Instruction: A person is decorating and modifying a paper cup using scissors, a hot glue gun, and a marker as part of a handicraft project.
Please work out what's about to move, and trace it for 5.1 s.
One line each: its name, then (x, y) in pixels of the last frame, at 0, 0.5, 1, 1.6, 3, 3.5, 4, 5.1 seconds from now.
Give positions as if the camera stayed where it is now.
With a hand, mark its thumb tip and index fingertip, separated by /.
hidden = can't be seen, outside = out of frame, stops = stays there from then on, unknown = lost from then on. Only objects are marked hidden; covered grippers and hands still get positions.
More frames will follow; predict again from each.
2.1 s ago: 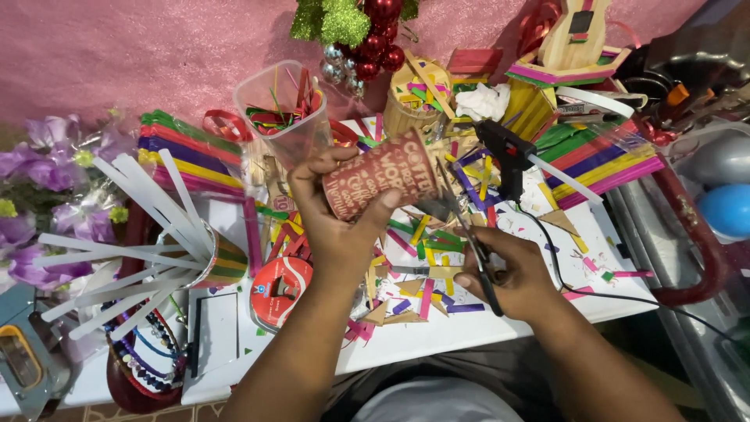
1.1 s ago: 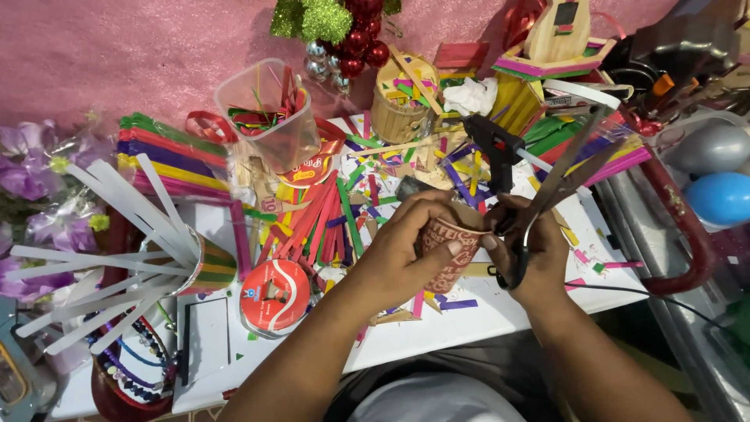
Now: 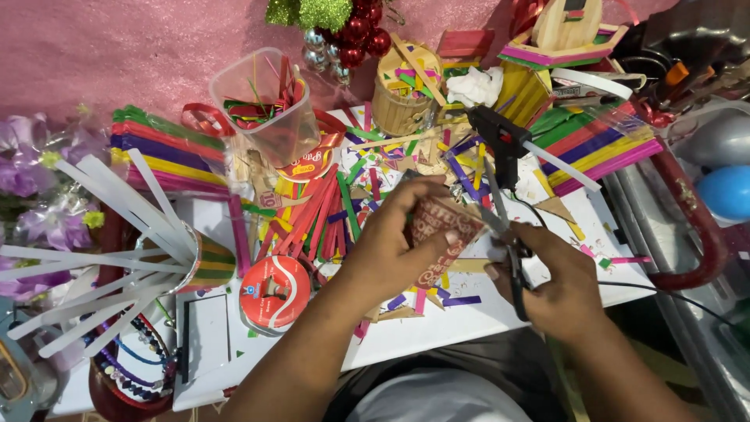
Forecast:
red printed paper cup: (441, 238) (428, 221) (417, 211) (404, 189) (359, 180) (386, 194) stops
large black-handled scissors: (507, 238) (520, 273) (517, 270) (488, 279) (485, 272) (465, 275) (463, 270) (470, 286)
left hand: (450, 239)/(444, 200) (442, 246)/(419, 184) (435, 227)/(390, 150) (406, 196)/(370, 141) (344, 174)/(310, 134) (381, 194)/(336, 140) (396, 200)/(350, 144) (380, 196)/(338, 157)
right hand: (488, 271)/(505, 234) (521, 312)/(504, 277) (522, 313)/(496, 284) (515, 325)/(471, 299) (499, 326)/(469, 287) (480, 327)/(448, 293) (478, 323)/(444, 289) (468, 326)/(443, 286)

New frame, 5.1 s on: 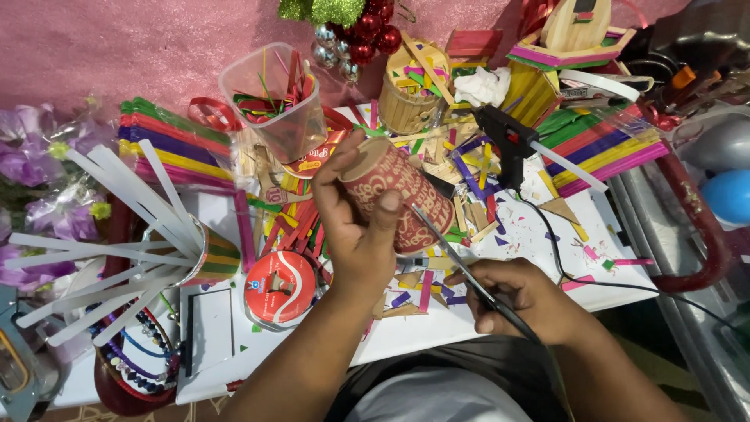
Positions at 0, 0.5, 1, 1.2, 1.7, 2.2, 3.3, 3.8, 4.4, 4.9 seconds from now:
red printed paper cup: (397, 195) (392, 167) (443, 207) (434, 202) (427, 218) (432, 204) (425, 187) (433, 202) (435, 202) (428, 205)
large black-handled scissors: (478, 287) (499, 248) (497, 253) (498, 251) (501, 247) (507, 256) (502, 262) (509, 292) (521, 288) (508, 271)
left hand: (393, 195)/(350, 155) (381, 186)/(318, 133) (446, 238)/(420, 153) (437, 233)/(418, 150) (422, 219)/(419, 182) (427, 210)/(428, 207) (423, 214)/(429, 204) (422, 223)/(428, 216) (447, 229)/(423, 155) (435, 233)/(422, 151)
right hand: (476, 327)/(450, 287) (499, 300)/(481, 260) (494, 300)/(481, 263) (495, 297)/(484, 262) (498, 284)/(505, 247) (507, 293)/(512, 250) (502, 302)/(506, 254) (503, 330)/(492, 296) (510, 319)/(493, 286) (501, 309)/(512, 257)

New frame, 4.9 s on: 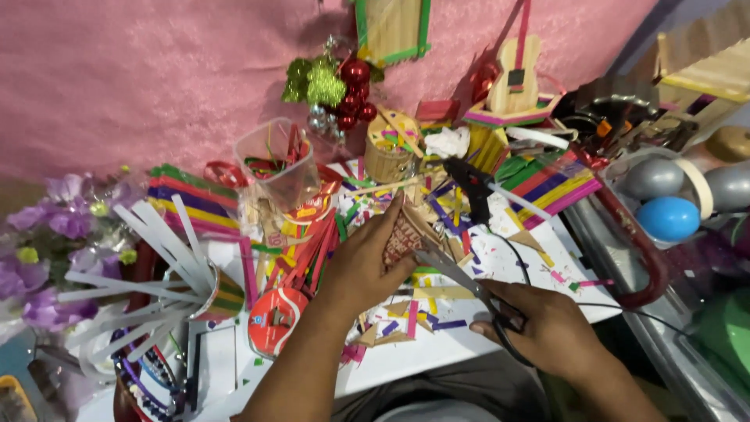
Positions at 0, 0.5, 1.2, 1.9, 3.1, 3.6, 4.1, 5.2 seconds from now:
left hand: (413, 260)/(398, 193) (424, 261)/(408, 197) (429, 261)/(410, 201) (425, 261)/(411, 203) (425, 257)/(416, 206) (421, 255)/(422, 207) (427, 254)/(424, 207) (429, 256)/(416, 207)
right hand: (479, 329)/(485, 282) (470, 329)/(477, 290) (473, 332)/(475, 290) (472, 335)/(468, 297) (478, 333)/(477, 296) stops

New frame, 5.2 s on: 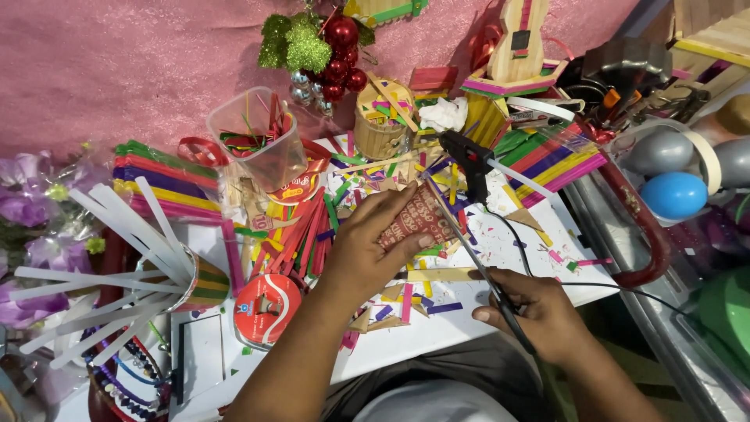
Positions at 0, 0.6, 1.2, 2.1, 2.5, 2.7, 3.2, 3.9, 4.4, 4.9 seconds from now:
left hand: (426, 241)/(412, 187) (428, 242)/(412, 188) (433, 241)/(414, 189) (442, 244)/(423, 192) (419, 231)/(412, 188) (423, 236)/(413, 190) (429, 241)/(416, 195) (440, 242)/(424, 196) (444, 244)/(429, 197) (416, 224)/(412, 193)

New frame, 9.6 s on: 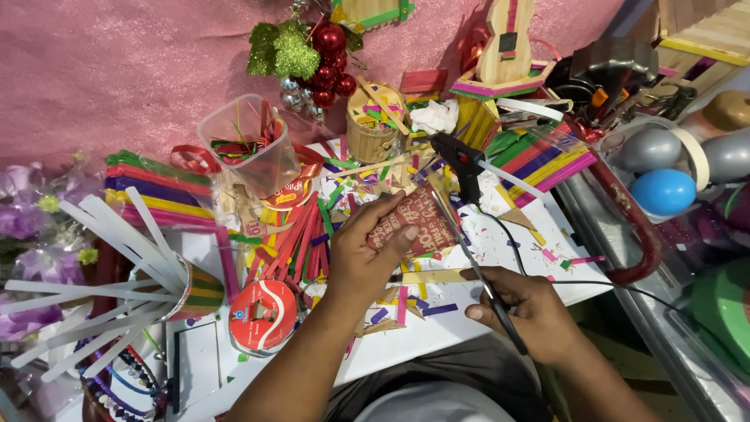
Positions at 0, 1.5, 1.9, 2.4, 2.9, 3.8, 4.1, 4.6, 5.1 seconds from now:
red printed paper cup: (411, 224) (414, 224) (415, 227) (418, 230) (419, 230) (429, 250) (444, 260) (413, 237) (410, 219)
large black-handled scissors: (477, 268) (479, 270) (476, 269) (476, 268) (475, 263) (512, 240) (511, 224) (475, 182) (459, 161)
left hand: (412, 229)/(400, 195) (406, 228)/(404, 196) (412, 232)/(408, 200) (418, 237)/(412, 204) (419, 236)/(416, 206) (411, 255)/(419, 219) (405, 247)/(423, 220) (379, 228)/(397, 196) (371, 222)/(386, 187)
right hand: (469, 310)/(465, 276) (472, 312)/(467, 279) (469, 312)/(465, 278) (470, 310)/(466, 277) (467, 305)/(463, 275) (487, 276)/(486, 240) (480, 272)/(479, 240) (449, 237)/(449, 196) (440, 212)/(440, 175)

